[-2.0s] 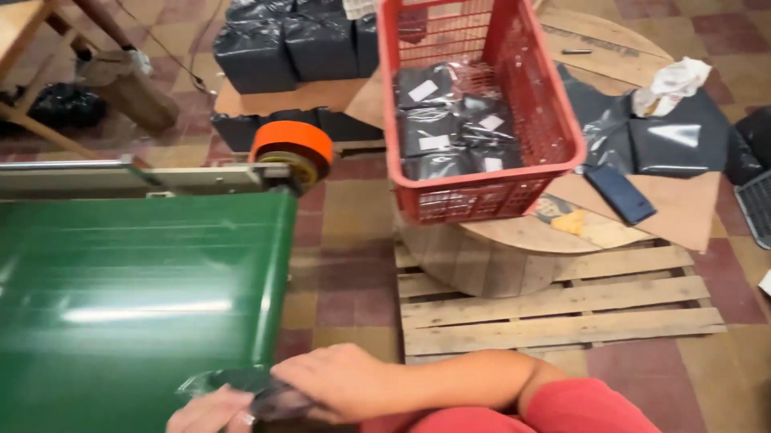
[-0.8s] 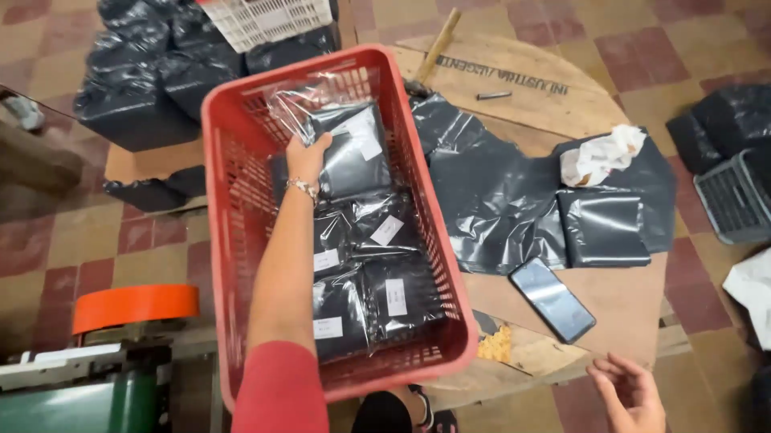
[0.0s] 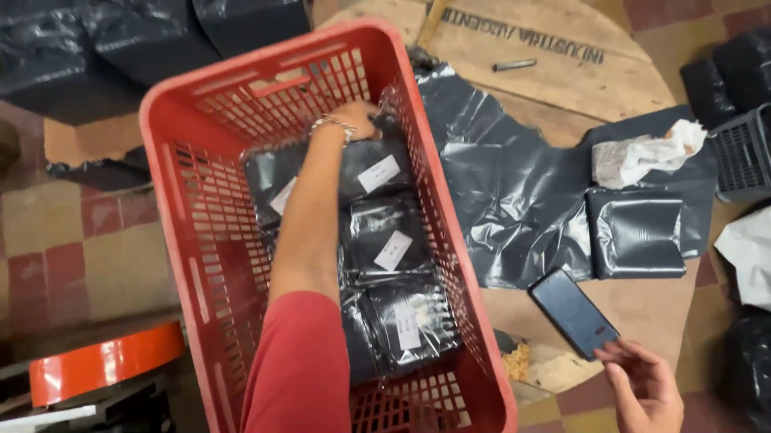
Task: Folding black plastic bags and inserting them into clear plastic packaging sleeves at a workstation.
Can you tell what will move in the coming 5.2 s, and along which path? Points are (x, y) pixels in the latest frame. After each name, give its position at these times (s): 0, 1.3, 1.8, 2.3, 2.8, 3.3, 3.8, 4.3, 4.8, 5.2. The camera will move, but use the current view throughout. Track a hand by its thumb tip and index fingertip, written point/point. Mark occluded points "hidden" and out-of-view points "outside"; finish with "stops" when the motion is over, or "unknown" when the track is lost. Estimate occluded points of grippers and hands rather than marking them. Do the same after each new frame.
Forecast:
wrapped pack of black bags: (376, 162) (357, 150) stops
wrapped pack of black bags: (388, 238) (348, 269) (373, 239) (369, 233) (374, 230) (386, 234) stops
wrapped pack of black bags: (412, 322) (412, 322) (412, 322) (412, 322) (412, 322) (383, 349) (325, 326) (414, 321) (407, 328) (409, 332)
left hand: (380, 138)/(381, 113) (337, 298)/(329, 236) (393, 166)/(381, 170) (388, 282)/(358, 295) (364, 276)/(353, 282) (367, 337)/(368, 338) (248, 342)/(246, 315) (405, 338)/(392, 322) (389, 328)/(363, 294) (399, 249)/(397, 239)
right hand: (611, 363)/(620, 345) (358, 358)/(349, 211) (377, 219)/(377, 207) (387, 194)/(380, 186) (387, 194)/(385, 190) (396, 372)/(360, 318) (352, 336)/(354, 299) (406, 329)/(415, 296) (422, 297)/(417, 291) (502, 310)/(507, 301)

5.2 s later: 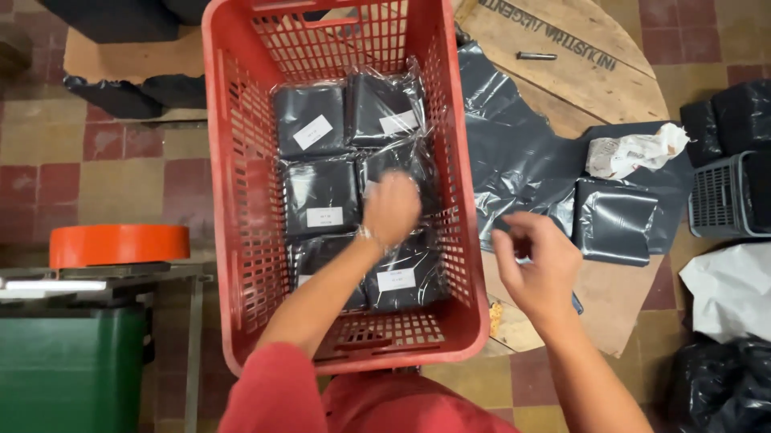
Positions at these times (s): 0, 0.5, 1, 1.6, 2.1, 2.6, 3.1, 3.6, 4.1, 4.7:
left hand: (410, 194)/(409, 186) (423, 156)/(422, 130) (426, 136)/(403, 102) outside outside outside outside outside outside outside
right hand: (500, 229)/(506, 221) (548, 257)/(559, 246) (632, 334)/(637, 333) outside outside outside outside outside outside outside

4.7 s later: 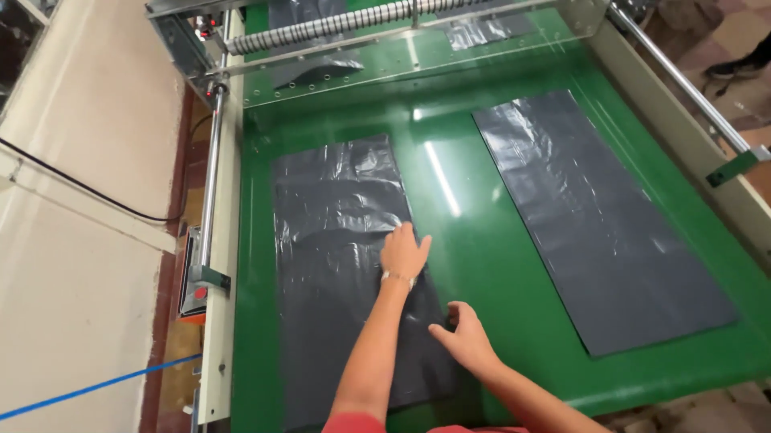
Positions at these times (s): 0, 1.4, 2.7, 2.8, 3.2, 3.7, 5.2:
stack of black plastic bags: (349, 271) (344, 306) (402, 281) (403, 277) (396, 274) (400, 272) (412, 299)
left hand: (428, 237)/(411, 235) (395, 408)/(370, 372) (336, 249)/(331, 245) (332, 246)/(326, 242) (320, 234)/(310, 237) (371, 253)/(385, 255) (405, 331)/(364, 297)
right hand: (432, 327)/(449, 306) (397, 334)/(406, 320) (458, 206)/(440, 238) (445, 217)/(441, 241) (417, 212)/(412, 180) (412, 213)/(409, 198) (426, 290)/(436, 247)

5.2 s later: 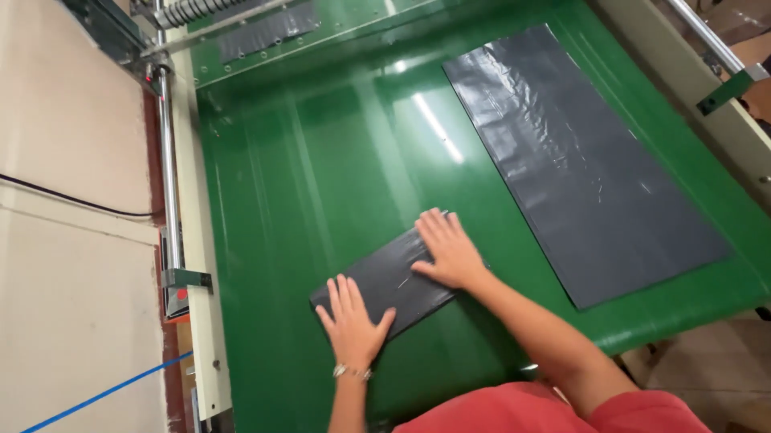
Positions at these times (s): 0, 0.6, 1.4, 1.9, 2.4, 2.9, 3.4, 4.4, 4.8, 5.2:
stack of black plastic bags: (398, 277) (420, 302) (380, 320) stops
stack of black plastic bags: (576, 162) (576, 162) (568, 162) (553, 168) (556, 162) (563, 262) (522, 226) (531, 230) (530, 256) (537, 258)
left hand: (393, 309)/(348, 280) (417, 345)/(412, 343) (369, 301)/(352, 287) (631, 331)/(612, 282) (588, 284)/(593, 271) (564, 283)/(553, 270) (487, 215)/(482, 217) (530, 214)/(538, 209) (468, 224)/(504, 228) (547, 304)/(536, 271)
right hand: (411, 266)/(417, 221) (432, 366)/(413, 352) (675, 264)/(671, 259) (692, 245)/(708, 245) (734, 204)/(738, 173) (724, 262)/(736, 263) (588, 145)/(591, 137) (585, 169)/(584, 156) (637, 277)/(633, 273) (644, 288)/(634, 274)

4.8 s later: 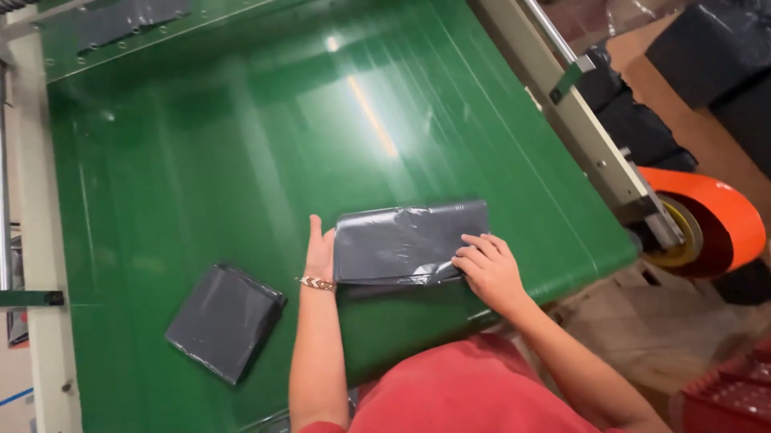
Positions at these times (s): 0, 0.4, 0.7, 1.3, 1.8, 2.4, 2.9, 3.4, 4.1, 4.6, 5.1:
stack of black plastic bags: (410, 244) (413, 247) (429, 252) (443, 268) (435, 279) (223, 329) (226, 324) (216, 375) (294, 330) (294, 332) (267, 354)
left hand: (319, 219)/(356, 222) (383, 296)/(369, 264) (406, 313)/(397, 314) (421, 253)/(401, 263) (414, 278)/(400, 254) (199, 290)/(192, 289) (216, 303)/(198, 289) (130, 420)/(99, 407) outside outside outside
right hand: (462, 263)/(456, 260) (472, 273)/(462, 260) (411, 303)/(397, 281) (467, 281)/(457, 275) (439, 275)/(436, 223) (238, 324)/(222, 296) (247, 323)/(231, 297) (246, 342)/(238, 331) (282, 326)/(284, 308) (280, 329)/(283, 310) (247, 357)/(254, 326)

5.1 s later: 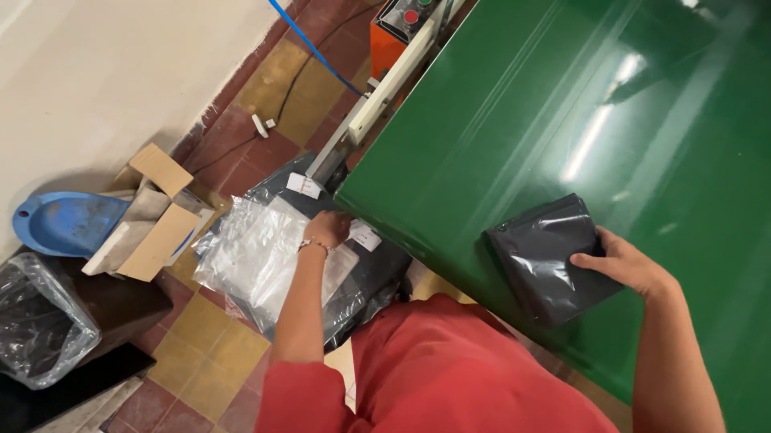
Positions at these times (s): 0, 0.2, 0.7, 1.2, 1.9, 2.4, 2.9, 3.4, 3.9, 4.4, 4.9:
stack of black plastic bags: (552, 260) (555, 263) (555, 263) (555, 263) (555, 263) (561, 268) (535, 268) (544, 256) (543, 255) (597, 314) (647, 378)
white paper label: (358, 232) (340, 242) (377, 258) (327, 282) (567, 271) (563, 270) (540, 261) (550, 250) (550, 251) (612, 311) (672, 378)
white paper label: hidden hidden (390, 276) (362, 252) stops
clear plastic sleeve: hidden hidden hidden hidden hidden hidden (278, 293) (271, 263) (217, 258) (515, 182) (608, 221)
left hand: (345, 222)/(354, 220) (331, 247)/(329, 248) (373, 263)/(368, 253) (322, 289)/(324, 287) (563, 265)/(545, 251) (571, 253)/(560, 219) (494, 265)/(477, 241) (308, 283)/(307, 282) (223, 278)/(218, 289) (543, 219)/(540, 217) (593, 285)/(590, 271)
right hand: (572, 255)/(570, 233) (564, 233)/(587, 210) (390, 257)/(385, 254) (366, 251)/(369, 245) (578, 278)/(578, 278) (585, 270)/(632, 228) (540, 273)/(548, 251) (554, 261)/(556, 245) (555, 260)/(554, 243) (606, 322)/(618, 308) (664, 383)/(670, 371)

